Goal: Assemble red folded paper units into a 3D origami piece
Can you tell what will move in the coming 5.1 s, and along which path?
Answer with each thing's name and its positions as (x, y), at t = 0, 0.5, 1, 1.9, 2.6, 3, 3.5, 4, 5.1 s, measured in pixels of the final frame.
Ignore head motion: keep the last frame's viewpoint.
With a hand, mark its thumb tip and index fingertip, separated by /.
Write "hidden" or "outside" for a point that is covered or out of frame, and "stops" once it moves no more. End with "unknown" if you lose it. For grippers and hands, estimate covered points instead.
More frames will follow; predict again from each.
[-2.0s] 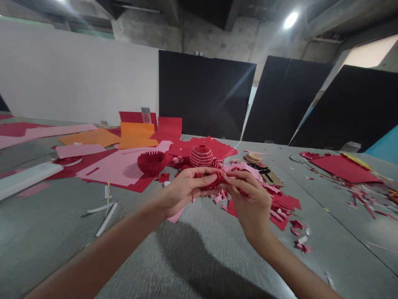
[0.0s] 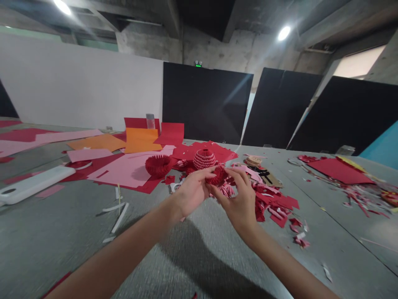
red modular origami ring: (216, 176) (218, 175) (220, 177) (219, 176) (221, 169) (222, 169) (223, 168) stops
left hand: (216, 176)/(222, 167) (217, 169)/(227, 166) (216, 168)/(229, 163) (224, 186)/(229, 166) (224, 176)/(219, 164) (223, 173)/(214, 162) (222, 173)/(218, 160) (220, 170)/(215, 162) (215, 165)/(211, 166)
right hand: (214, 184)/(223, 169) (218, 183)/(226, 169) (217, 185)/(233, 170) (229, 174)/(229, 170) (237, 171)/(239, 172) (238, 171)/(240, 174) (239, 173)/(240, 175) (242, 171)/(243, 173) (242, 170)/(243, 172)

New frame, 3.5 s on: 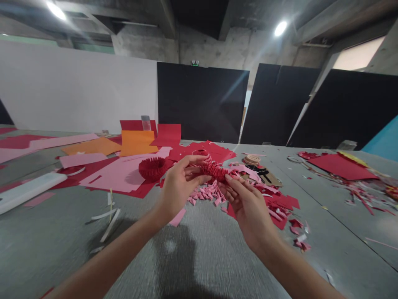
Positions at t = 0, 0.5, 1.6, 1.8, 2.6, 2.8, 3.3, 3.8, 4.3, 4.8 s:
red modular origami ring: (213, 171) (216, 169) (216, 169) (217, 170) (218, 171) (218, 171) (218, 170) (219, 171) (226, 180) (224, 186)
left hand: (212, 176)/(208, 162) (210, 173)/(205, 165) (204, 168)/(200, 169) (204, 167)/(200, 169) (210, 174)/(205, 169) (212, 178)/(206, 168) (210, 176)/(210, 162) (211, 179)/(204, 169) (216, 180)/(219, 176) (221, 182)/(221, 172)
right hand: (230, 176)/(233, 178) (233, 174)/(235, 176) (233, 173)/(235, 175) (234, 173)/(235, 174) (234, 174)/(236, 174) (234, 173)/(236, 174) (238, 172)/(238, 171) (239, 172)/(240, 171) (237, 171)/(239, 169) (229, 175)/(231, 171)

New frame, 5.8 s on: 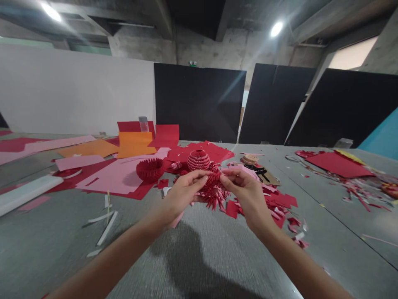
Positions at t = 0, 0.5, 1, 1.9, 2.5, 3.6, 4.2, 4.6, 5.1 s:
red modular origami ring: (212, 189) (211, 195) (212, 196) (213, 195) (209, 194) (206, 195) stops
small red folded paper unit: hidden hidden hidden hidden hidden hidden hidden (224, 183) (212, 182)
small red folded paper unit: hidden hidden hidden hidden (210, 181) outside stops
left hand: (211, 177)/(215, 175) (219, 184)/(217, 181) (221, 190)/(219, 182) (220, 189)/(219, 181) (211, 179)/(214, 180) (207, 183)/(208, 183) (208, 183)/(208, 181) (208, 183)/(209, 181) (208, 180)/(210, 180)
right hand: (220, 176)/(221, 174) (218, 178)/(218, 179) (218, 179)/(219, 182) (215, 182)/(219, 183) (217, 185)/(207, 183) (226, 192)/(226, 194) (226, 197)/(223, 198) (226, 187)/(223, 186) (216, 187)/(216, 184)

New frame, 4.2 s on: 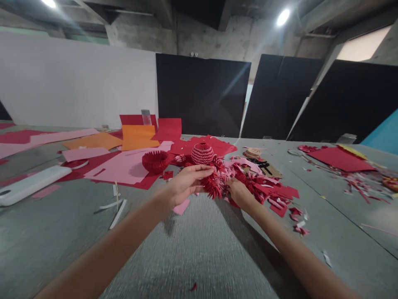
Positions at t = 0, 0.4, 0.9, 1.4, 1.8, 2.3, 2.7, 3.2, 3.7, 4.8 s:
small red folded paper unit: hidden (228, 174) (219, 171) (220, 171) (219, 170) (219, 168) (220, 168) (220, 167) hidden (220, 170)
left hand: (215, 172)/(214, 170) (215, 171)/(215, 170) (215, 168)/(217, 169) (216, 168)/(217, 168) (219, 167)/(218, 168) stops
right hand: (229, 188)/(226, 189) (230, 177)/(227, 177) (223, 175)/(222, 172) (226, 174)/(222, 172) (228, 177)/(219, 177) (229, 172)/(222, 171) (230, 171)/(223, 170) (226, 171)/(225, 167) (225, 176)/(226, 172) (229, 180)/(219, 175)

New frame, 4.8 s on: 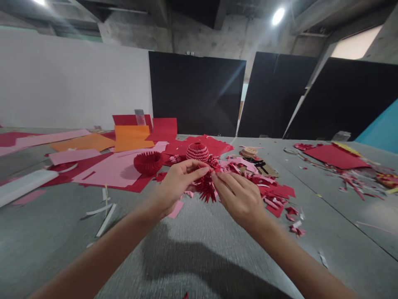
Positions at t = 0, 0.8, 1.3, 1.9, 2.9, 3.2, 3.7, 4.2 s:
red modular origami ring: (206, 185) (206, 186) (207, 187) (205, 184) (205, 186) (204, 186) (208, 177) (210, 178)
left hand: (211, 168)/(210, 170) (211, 169)/(212, 169) (212, 170)/(213, 172) (208, 168)/(209, 170) (210, 168)/(210, 172) (210, 169)/(209, 171) (213, 185)/(213, 166) (211, 175)/(213, 170)
right hand: (221, 182)/(211, 177) (223, 173)/(213, 173) (222, 174)/(216, 174) (215, 177)/(213, 168) (209, 182)/(211, 176) (211, 182)/(208, 166) (213, 178)/(215, 168) (213, 177)/(214, 166)

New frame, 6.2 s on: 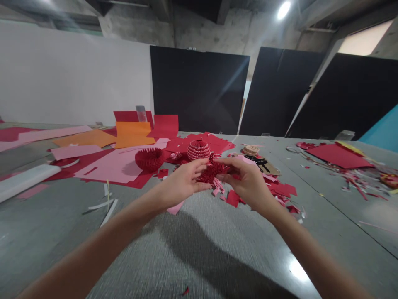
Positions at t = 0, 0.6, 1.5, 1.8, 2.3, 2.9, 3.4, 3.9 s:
red modular origami ring: (211, 172) (213, 168) (213, 168) (212, 171) (209, 174) (206, 175) (203, 174) (203, 177)
left hand: (215, 185)/(215, 160) (211, 173)/(215, 160) (203, 163)/(207, 162) (207, 164)/(212, 167) (211, 167)/(215, 167) (218, 175)/(220, 172) (210, 169)/(210, 166) (211, 172)/(211, 169)
right hand: (219, 176)/(214, 163) (220, 176)/(218, 162) (217, 176)/(219, 163) (217, 178)/(216, 164) (217, 179)/(212, 166) (215, 180)/(212, 166) (221, 173)/(213, 172) (218, 179)/(214, 173)

